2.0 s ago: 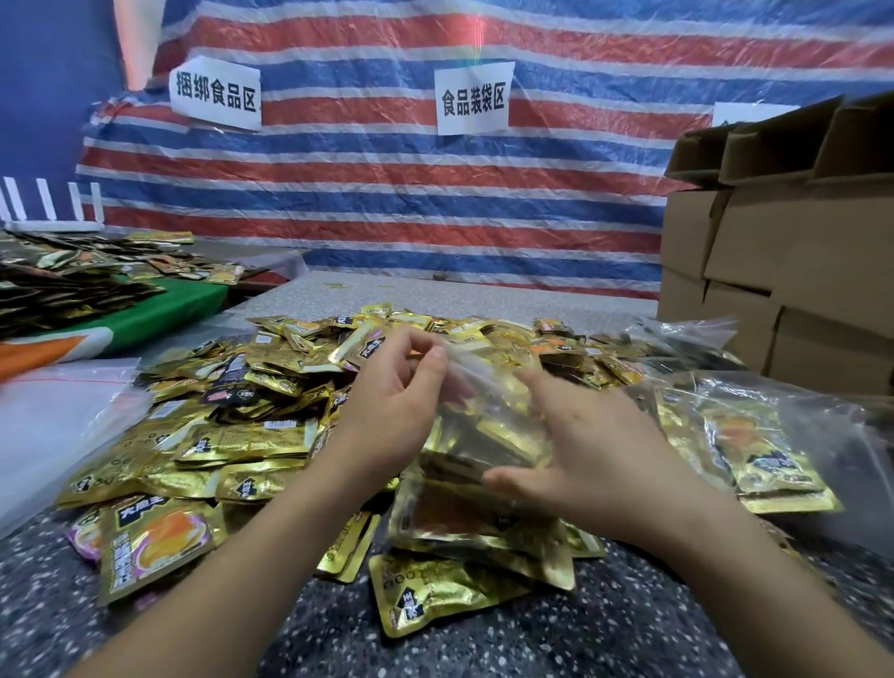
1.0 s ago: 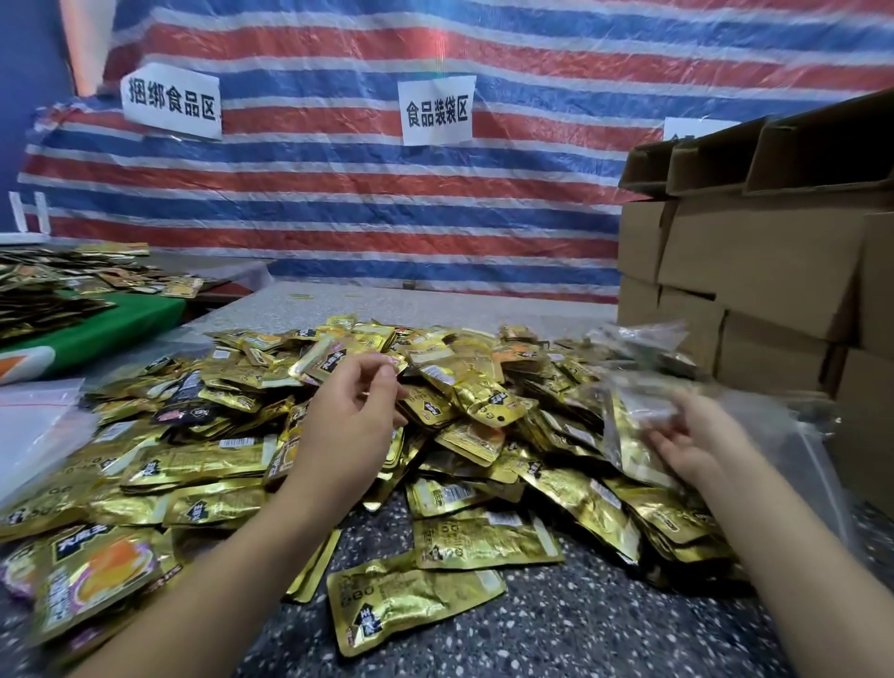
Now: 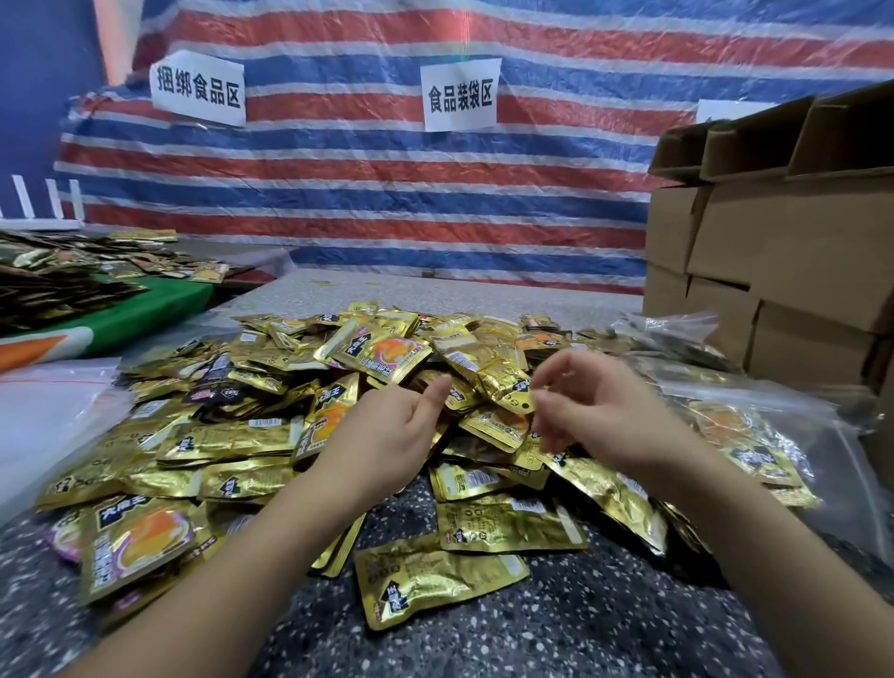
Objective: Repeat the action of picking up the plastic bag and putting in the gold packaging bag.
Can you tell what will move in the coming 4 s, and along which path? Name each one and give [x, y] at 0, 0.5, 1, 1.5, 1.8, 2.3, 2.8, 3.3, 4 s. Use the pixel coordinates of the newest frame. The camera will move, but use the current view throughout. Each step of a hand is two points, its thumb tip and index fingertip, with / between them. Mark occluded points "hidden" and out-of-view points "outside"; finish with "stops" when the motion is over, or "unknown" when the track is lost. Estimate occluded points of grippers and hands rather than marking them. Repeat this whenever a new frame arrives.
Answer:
clear zip bag with red seal: hidden hidden hidden outside outside [5, 419] [331, 440] [451, 405] [426, 424]
flat gold packet bundle: [436, 579] [395, 583] [423, 528] stops
left hand: [451, 375]/[410, 445] [442, 412]/[423, 439] [387, 387]/[407, 393] [147, 376]/[146, 368] [106, 398]/[82, 409] [127, 358]/[133, 373] [475, 375]/[476, 389] [526, 480]/[533, 467] [507, 465]/[470, 483]
right hand: [531, 395]/[528, 397] [399, 606]/[392, 533] [440, 506]/[434, 498] [492, 511]/[471, 535] [481, 510]/[462, 539] [482, 506]/[461, 534] [506, 405]/[473, 446] [520, 439]/[520, 456] [480, 458]/[476, 464]

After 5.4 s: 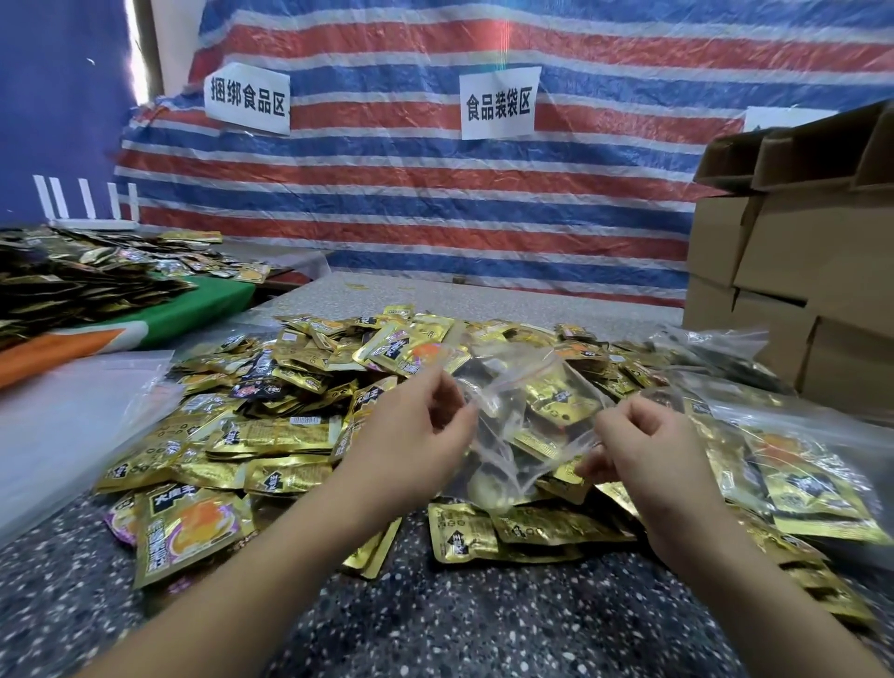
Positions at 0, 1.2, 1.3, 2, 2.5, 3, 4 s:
clear zip bag with red seal: [520, 419] [502, 406] [514, 440] [521, 488] [560, 517] [572, 521] [539, 516]
banded bundle of gold packets: [556, 394] [556, 394] [556, 394] [557, 344] [596, 342] [590, 354] [545, 466]
left hand: [476, 405]/[464, 416] [408, 310]/[413, 391] [432, 330]/[418, 411] [469, 370]/[429, 436] [477, 382]/[454, 452] [483, 420]/[470, 450] [462, 377]/[483, 398]
right hand: [594, 418]/[606, 447] [604, 372]/[602, 390] [577, 358]/[580, 376] [549, 339]/[562, 356] [595, 349]/[590, 345] [585, 391]/[581, 357] [542, 450]/[545, 464]

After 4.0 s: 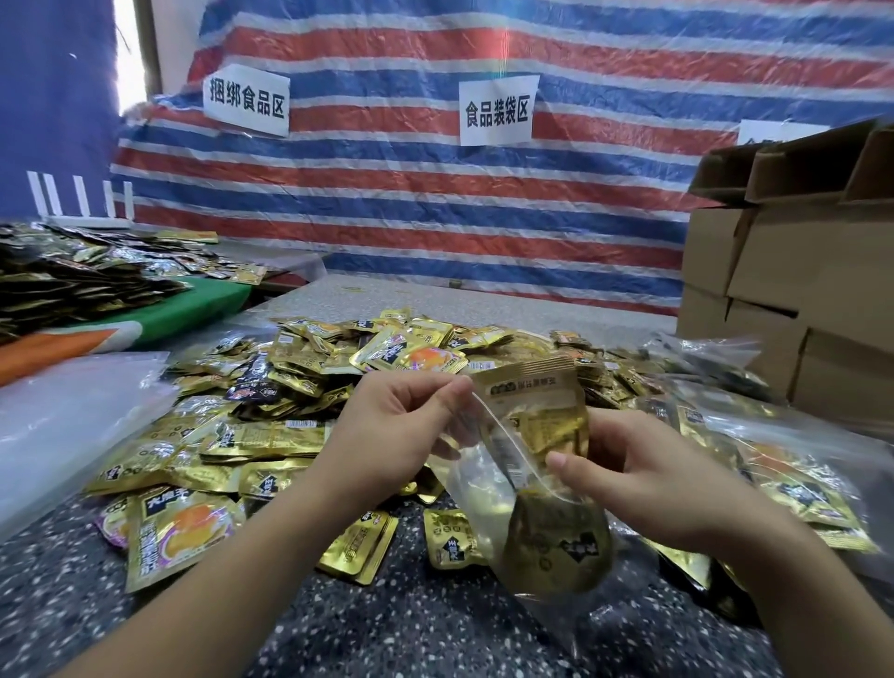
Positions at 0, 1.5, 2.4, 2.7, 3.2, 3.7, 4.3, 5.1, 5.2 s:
clear zip bag with red seal: [538, 524] [534, 425] [488, 459] [455, 463] [442, 483] [447, 505] [450, 530] [465, 517] [466, 517]
banded bundle of gold packets: [548, 475] [577, 419] [487, 504] [463, 523] [448, 529] [455, 546] [458, 567] [484, 566] [485, 567]
banded bundle of gold packets with orange print: hidden hidden [538, 436] [538, 436] [533, 450] [554, 469] [550, 435] [604, 344] [612, 342]
left hand: [461, 383]/[481, 404] [469, 285]/[498, 312] [415, 303]/[431, 327] [393, 308]/[402, 340] [390, 314]/[412, 344] [431, 364]/[446, 391] [444, 404]/[444, 427] [456, 391]/[458, 386] [456, 390]/[457, 386]
right hand: [540, 457]/[543, 472] [596, 365]/[588, 361] [611, 385]/[600, 377] [539, 455]/[542, 414] [524, 470]/[515, 414] [593, 389]/[584, 387] [546, 456]/[536, 409] [647, 345]/[621, 328] [656, 342]/[626, 326]

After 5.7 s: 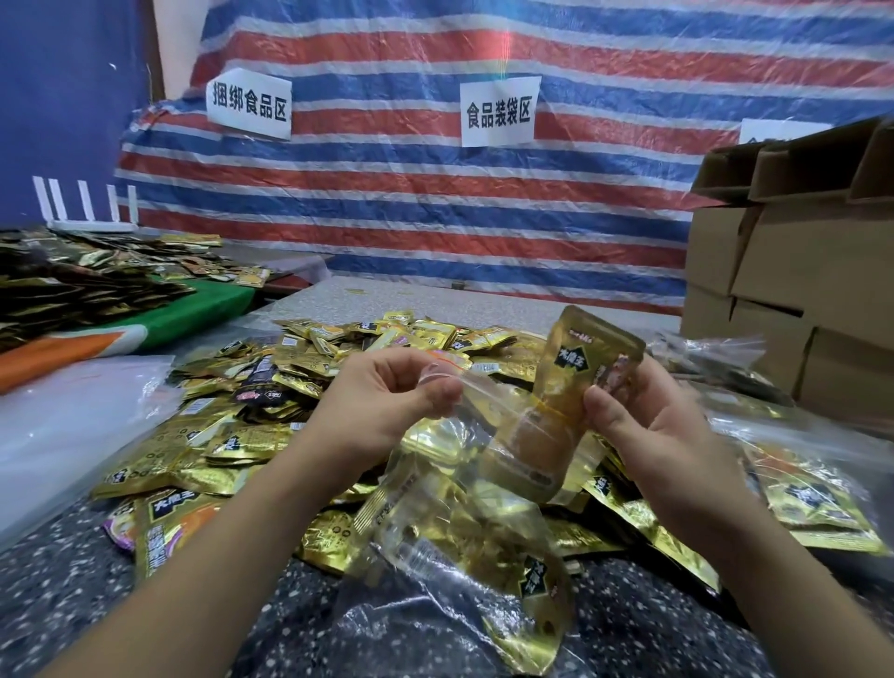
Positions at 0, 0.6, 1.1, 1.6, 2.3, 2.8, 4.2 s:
clear zip bag with red seal: [458, 524] [457, 533] [465, 549] [483, 505] [520, 425] [551, 415] [505, 413]
banded bundle of gold packets: [478, 559] [481, 568] [499, 582] [505, 584] [476, 451] [493, 425] [461, 438]
banded bundle of gold packets with orange print: [562, 405] [535, 433] [502, 457] [511, 469] [520, 492] [523, 476] [481, 484]
left hand: [458, 389]/[462, 382] [459, 367]/[488, 390] [481, 370]/[506, 400] [445, 320]/[491, 354] [460, 280]/[484, 326] [521, 231]/[545, 278] [467, 287]/[481, 295]
right hand: [588, 401]/[571, 367] [541, 425]/[524, 393] [502, 444]/[473, 370] [551, 412]/[561, 422] [576, 348]/[587, 356] [541, 262]/[548, 278] [468, 291]/[482, 314]

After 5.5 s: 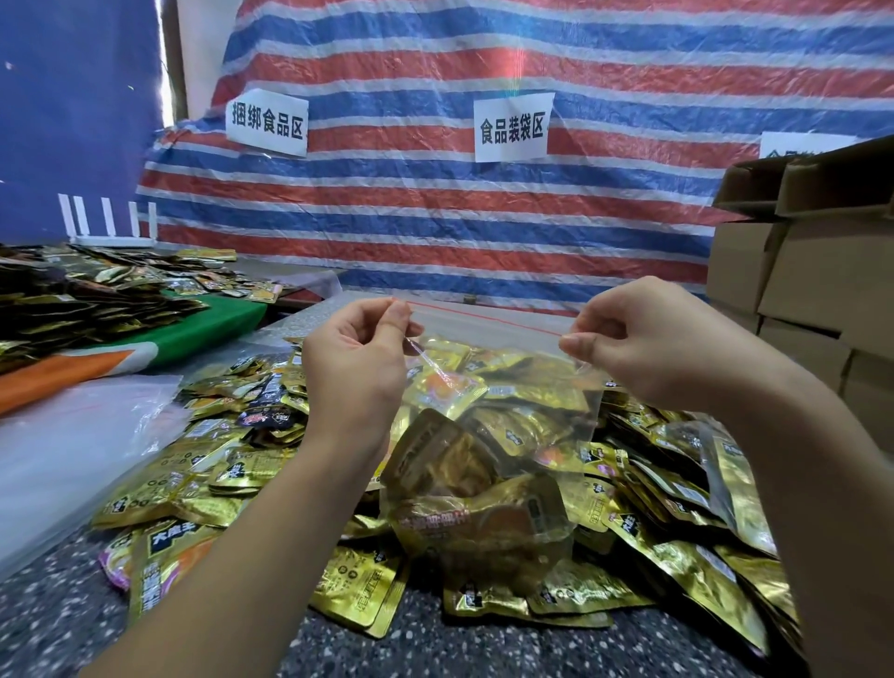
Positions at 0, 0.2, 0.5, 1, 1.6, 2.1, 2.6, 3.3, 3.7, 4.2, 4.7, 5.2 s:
clear zip bag with red seal: [492, 440] [492, 440] [498, 443] [500, 494] [719, 340] [793, 460] [805, 462] stops
clear zip bag with red seal: hidden hidden hidden hidden hidden hidden [117, 438] [117, 438] [117, 438] [255, 374] [286, 317] [476, 346]
banded bundle of gold packets: [444, 461] [444, 461] [451, 460] [460, 470] [659, 324] hidden hidden hidden hidden hidden hidden hidden
banded bundle of gold packets with orange print: [482, 514] [482, 514] [484, 518] [481, 520] [647, 369] hidden hidden hidden hidden hidden hidden hidden
left hand: [397, 302]/[413, 309] [396, 304]/[412, 311] [407, 309]/[424, 322] [444, 331]/[459, 346] [437, 334]/[458, 330] [459, 356]/[479, 357] [480, 423]/[516, 415] [444, 438]/[480, 413] [405, 366]/[403, 351] [223, 400]/[220, 409] [245, 342]/[259, 341] [414, 341]/[440, 344]
right hand: [554, 334]/[577, 357] [552, 335]/[576, 357] [561, 346]/[586, 362] [464, 464]/[473, 424] [724, 339]/[713, 341] [785, 421]/[784, 426] [599, 427]/[604, 449] [462, 533]/[460, 520] [436, 561]/[434, 578] [479, 505]/[479, 542] [482, 511]/[484, 548] [515, 459]/[514, 436]

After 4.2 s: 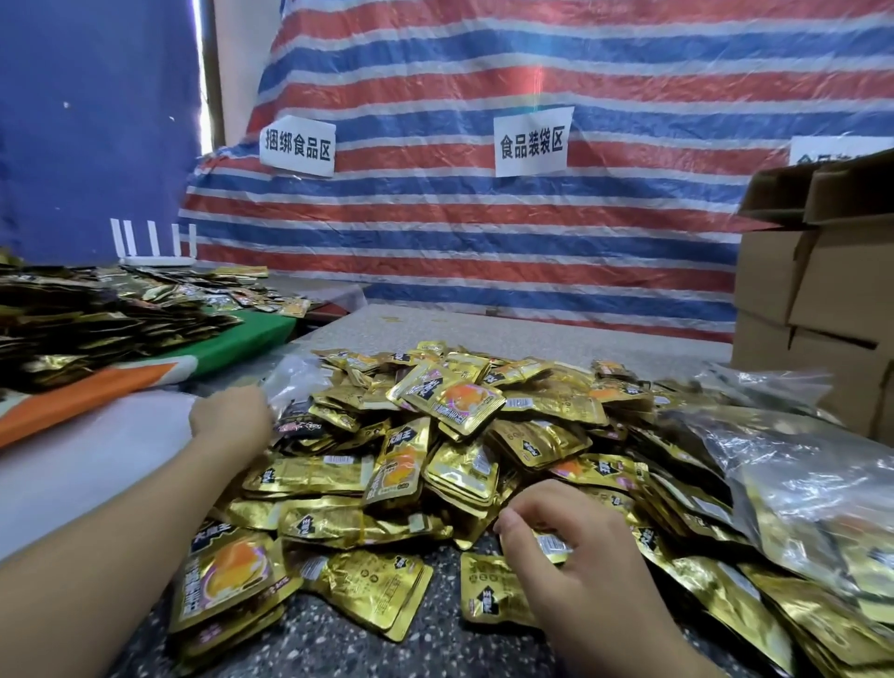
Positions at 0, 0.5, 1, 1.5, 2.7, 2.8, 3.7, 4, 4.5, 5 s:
clear zip bag with red seal: [286, 384] [315, 332] [488, 360] [519, 454] [550, 451] [553, 445] [581, 436] [559, 479] [515, 503] [494, 520]
bundle of gold packets with orange picture: [451, 397] [451, 397] [451, 397] [451, 397] [451, 397] [451, 397] [451, 397] [451, 397] [451, 397] [439, 380]
left hand: [257, 409]/[253, 417] [278, 355]/[291, 354] [433, 354]/[458, 357] [465, 384]/[453, 381] [551, 478]/[544, 509] [503, 423]/[500, 463] [530, 433]/[506, 461] [457, 348]/[431, 430] [460, 382]/[418, 449] [461, 395]/[421, 459]
right hand: [494, 512]/[494, 547] [497, 518]/[499, 554] [529, 468]/[530, 446] [564, 472]/[553, 475] [567, 472]/[556, 488] [607, 446]/[610, 477] [668, 403]/[642, 471] [714, 416]/[702, 462] [518, 362]/[523, 362] [443, 401]/[468, 384]

